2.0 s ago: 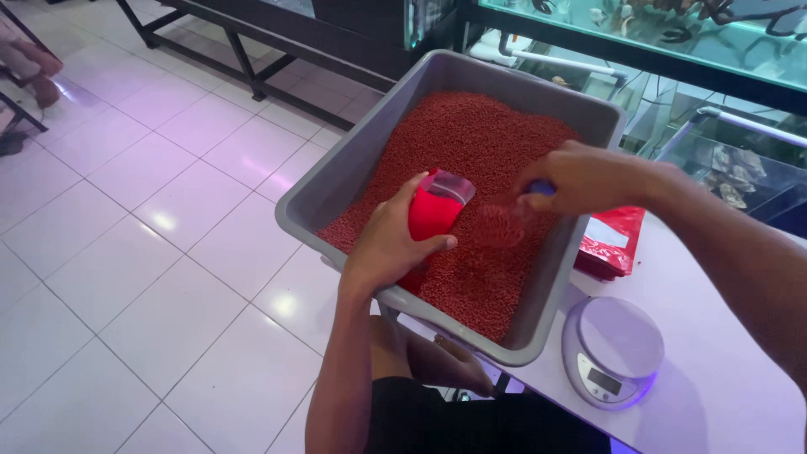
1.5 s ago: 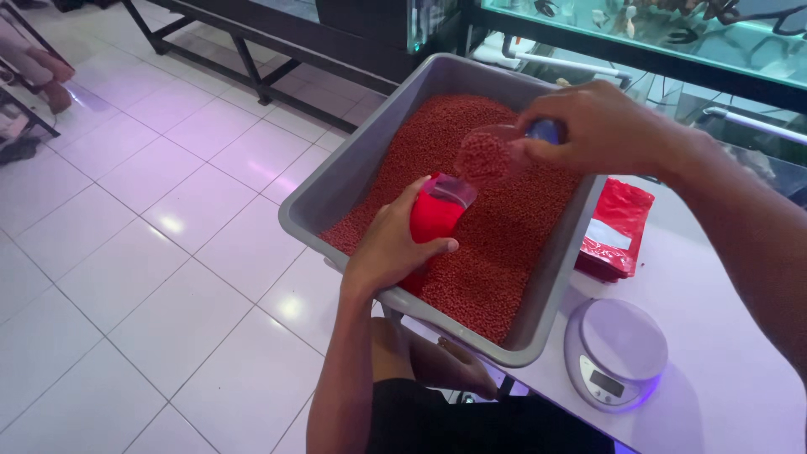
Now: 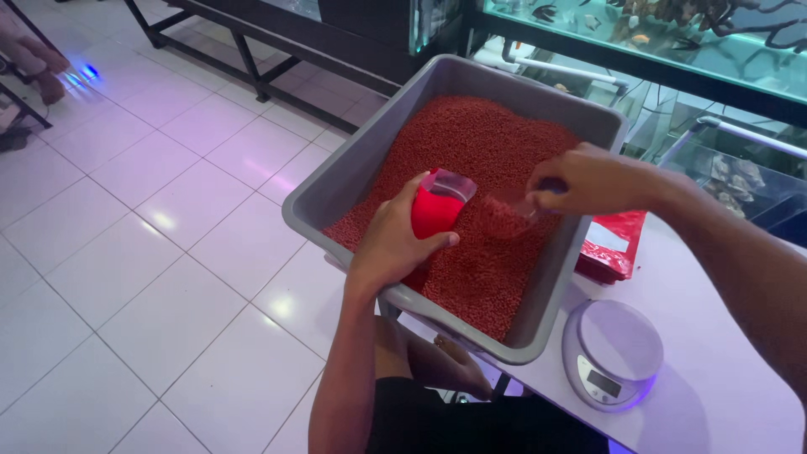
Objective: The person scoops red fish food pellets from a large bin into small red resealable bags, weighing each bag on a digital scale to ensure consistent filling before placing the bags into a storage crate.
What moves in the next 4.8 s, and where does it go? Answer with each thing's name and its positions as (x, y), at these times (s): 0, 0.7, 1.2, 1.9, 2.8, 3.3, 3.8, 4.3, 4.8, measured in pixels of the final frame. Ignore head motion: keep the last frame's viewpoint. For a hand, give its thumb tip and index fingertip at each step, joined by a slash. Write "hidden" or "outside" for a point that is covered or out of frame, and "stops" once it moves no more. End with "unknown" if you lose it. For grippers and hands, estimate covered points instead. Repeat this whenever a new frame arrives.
clear plastic scoop with blue cap: (518, 212) (480, 157) (503, 254) (518, 222) (495, 134) (494, 285) (511, 220) (487, 165) (473, 162)
right hand: (527, 197)/(539, 205) (499, 173)/(500, 143) (516, 239)/(510, 232) (521, 209)/(529, 214) (524, 153)/(510, 119) (505, 280)/(503, 277) (525, 214)/(531, 213) (516, 171)/(506, 143) (502, 173)/(498, 154)

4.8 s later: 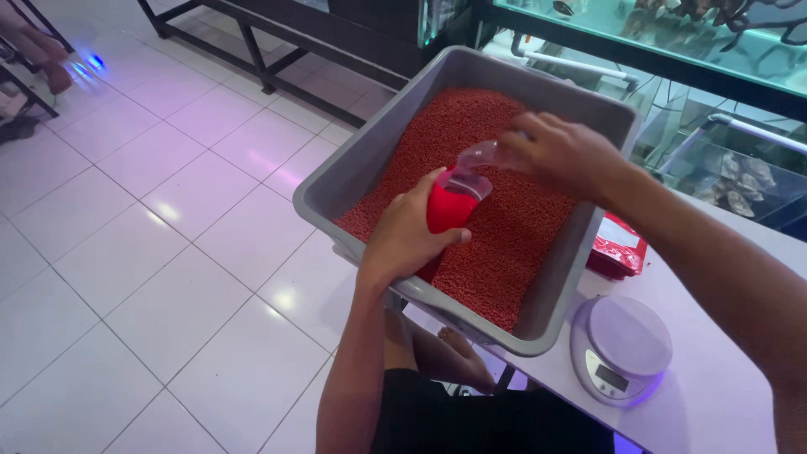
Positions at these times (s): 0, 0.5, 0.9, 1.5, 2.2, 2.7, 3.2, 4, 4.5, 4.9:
clear plastic scoop with blue cap: (484, 155) (500, 265) (524, 213) (493, 140) (462, 246) (504, 225) (519, 138) (520, 246) (514, 257) (532, 174)
left hand: (470, 244)/(447, 173) (471, 242)/(447, 169) (470, 243)/(448, 170) (472, 240)/(448, 173) (464, 226)/(436, 160) (467, 234)/(440, 168) (469, 237)/(444, 169) (469, 239)/(444, 170) (466, 240)/(443, 170) (471, 236)/(445, 170)
right hand: (514, 167)/(511, 147) (491, 281)/(496, 264) (535, 197)/(544, 202) (521, 159)/(514, 124) (462, 254)/(474, 238) (511, 220)/(517, 219) (539, 136)/(545, 120) (538, 233)/(532, 223) (514, 252)/(521, 245) (551, 162)/(555, 160)

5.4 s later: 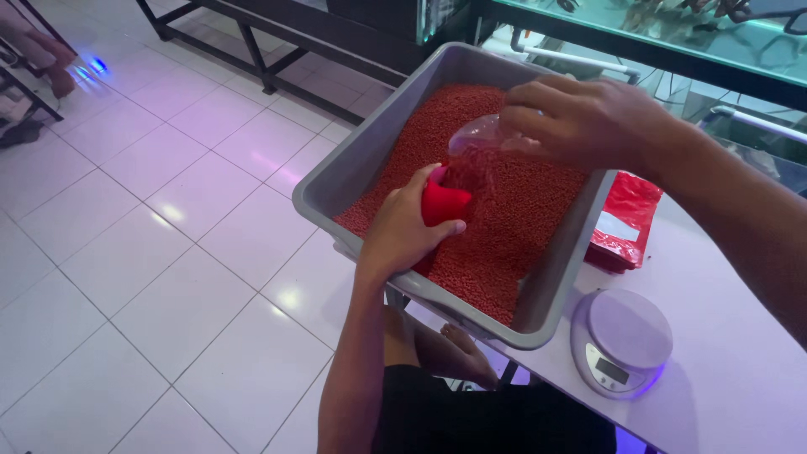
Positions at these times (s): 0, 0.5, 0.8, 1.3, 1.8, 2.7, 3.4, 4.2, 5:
red resealable bag: (444, 209) (443, 208) (445, 206) (445, 206) (445, 207) (511, 173) (778, 297) (787, 406) (760, 363)
clear plastic scoop with blue cap: (485, 136) (515, 193) (494, 266) (516, 214) (490, 144) hidden (502, 239) stops
left hand: (468, 228)/(441, 167) (464, 232)/(439, 165) (464, 232)/(440, 165) (464, 231)/(440, 166) (466, 229)/(440, 166) (556, 182)/(490, 118) (748, 272)/(750, 251) (753, 356)/(747, 333) (752, 334)/(767, 329)
right hand: (517, 146)/(507, 118) (534, 183)/(526, 172) (493, 280)/(503, 266) (528, 201)/(537, 203) (517, 157)/(520, 124) (500, 255)/(528, 208) (780, 334)/(778, 330) outside (792, 414)/(765, 358)

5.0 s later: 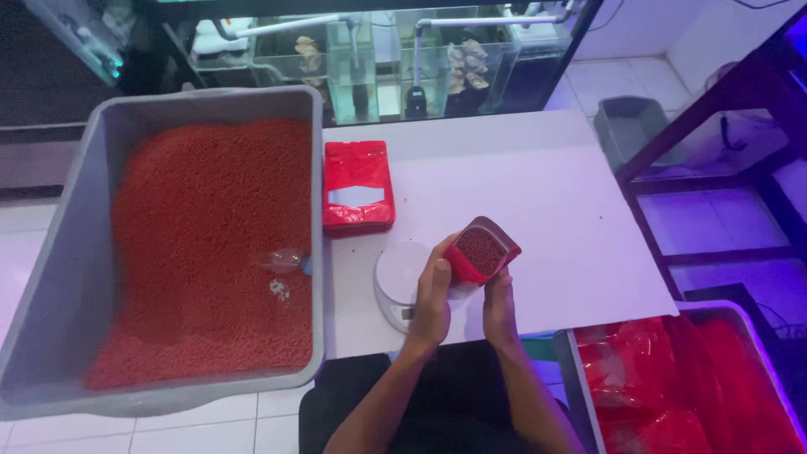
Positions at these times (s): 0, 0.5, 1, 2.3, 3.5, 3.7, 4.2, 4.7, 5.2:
red resealable bag: (477, 256) (417, 253) (417, 258) (350, 247) (341, 244) (349, 243) (402, 248) (418, 255) (419, 256)
left hand: (443, 258)/(465, 234) (384, 263)/(400, 228) (410, 300)/(383, 239) (335, 268)/(338, 227) (324, 265)/(329, 228) (339, 262)/(328, 230) (412, 276)/(393, 242) (427, 287)/(402, 233) (412, 293)/(383, 233)
right hand: (510, 274)/(492, 237) (452, 266)/(427, 232) (450, 288)/(449, 263) (402, 286)/(424, 233) (394, 275)/(413, 225) (399, 281)/(419, 233) (397, 303)/(416, 255) (410, 303)/(426, 253) (443, 272)/(439, 248)

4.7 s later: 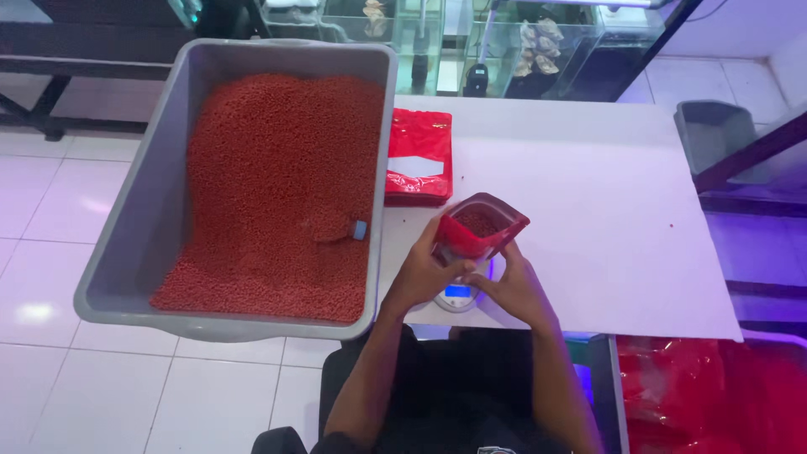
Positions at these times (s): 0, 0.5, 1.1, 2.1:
red resealable bag: (477, 233) (477, 235) (470, 228) (399, 210)
left hand: (487, 266)/(465, 208) (467, 269)/(444, 206) (470, 258)/(454, 220) (399, 225)/(392, 199)
right hand: (460, 279)/(482, 233) (497, 255)/(497, 230) (489, 266)/(489, 241) (440, 249)/(476, 182)

